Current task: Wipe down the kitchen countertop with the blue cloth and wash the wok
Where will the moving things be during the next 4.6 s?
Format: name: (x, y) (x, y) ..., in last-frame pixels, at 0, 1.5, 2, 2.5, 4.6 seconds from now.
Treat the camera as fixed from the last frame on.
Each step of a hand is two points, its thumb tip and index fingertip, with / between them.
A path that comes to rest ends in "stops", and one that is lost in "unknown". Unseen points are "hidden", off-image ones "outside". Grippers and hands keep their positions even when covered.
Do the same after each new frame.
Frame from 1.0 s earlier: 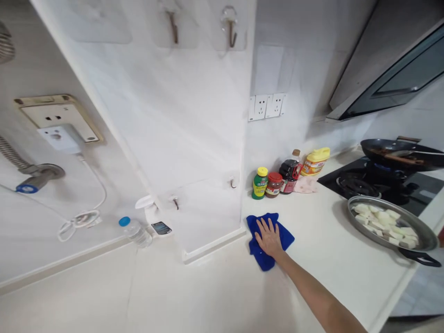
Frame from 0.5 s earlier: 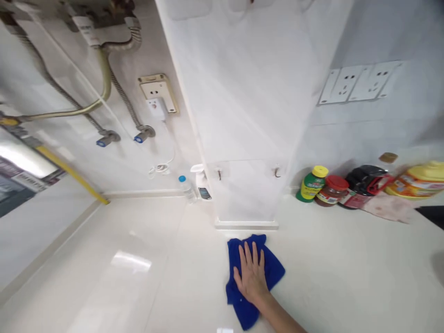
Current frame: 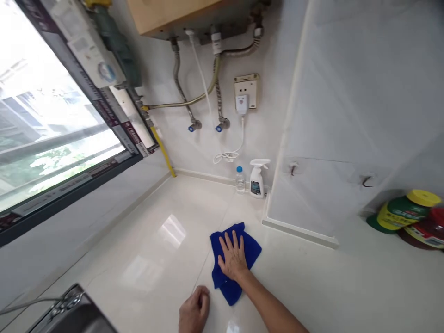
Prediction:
blue cloth: (233, 260) outside (166, 304) (154, 255) outside
right hand: (218, 258)/(221, 238) outside (162, 307)/(147, 299) (141, 261)/(142, 249) (161, 328)/(156, 310)

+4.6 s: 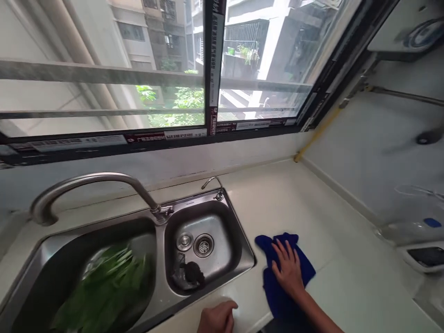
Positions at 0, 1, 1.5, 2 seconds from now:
blue cloth: (286, 275) (260, 288) (283, 273) (298, 256)
left hand: (226, 315)/(237, 308) (243, 294)/(244, 283) (282, 299)/(277, 280) (276, 306)/(276, 312)
right hand: (275, 260)/(271, 244) (257, 285)/(250, 271) (292, 259)/(281, 261) (300, 255)/(296, 246)

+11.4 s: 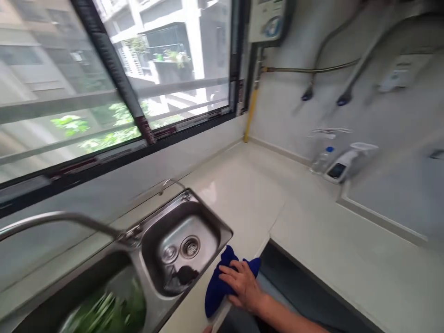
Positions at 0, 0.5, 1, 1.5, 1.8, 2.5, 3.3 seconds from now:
blue cloth: (228, 278) (265, 211) (313, 228) (312, 238) (330, 215) (326, 226) (354, 220)
right hand: (229, 301)/(219, 277) (272, 215)/(271, 205) (332, 227)/(327, 217) (330, 230)/(333, 228) (367, 222)/(360, 220) (378, 225)/(380, 220) (389, 292)/(391, 280)

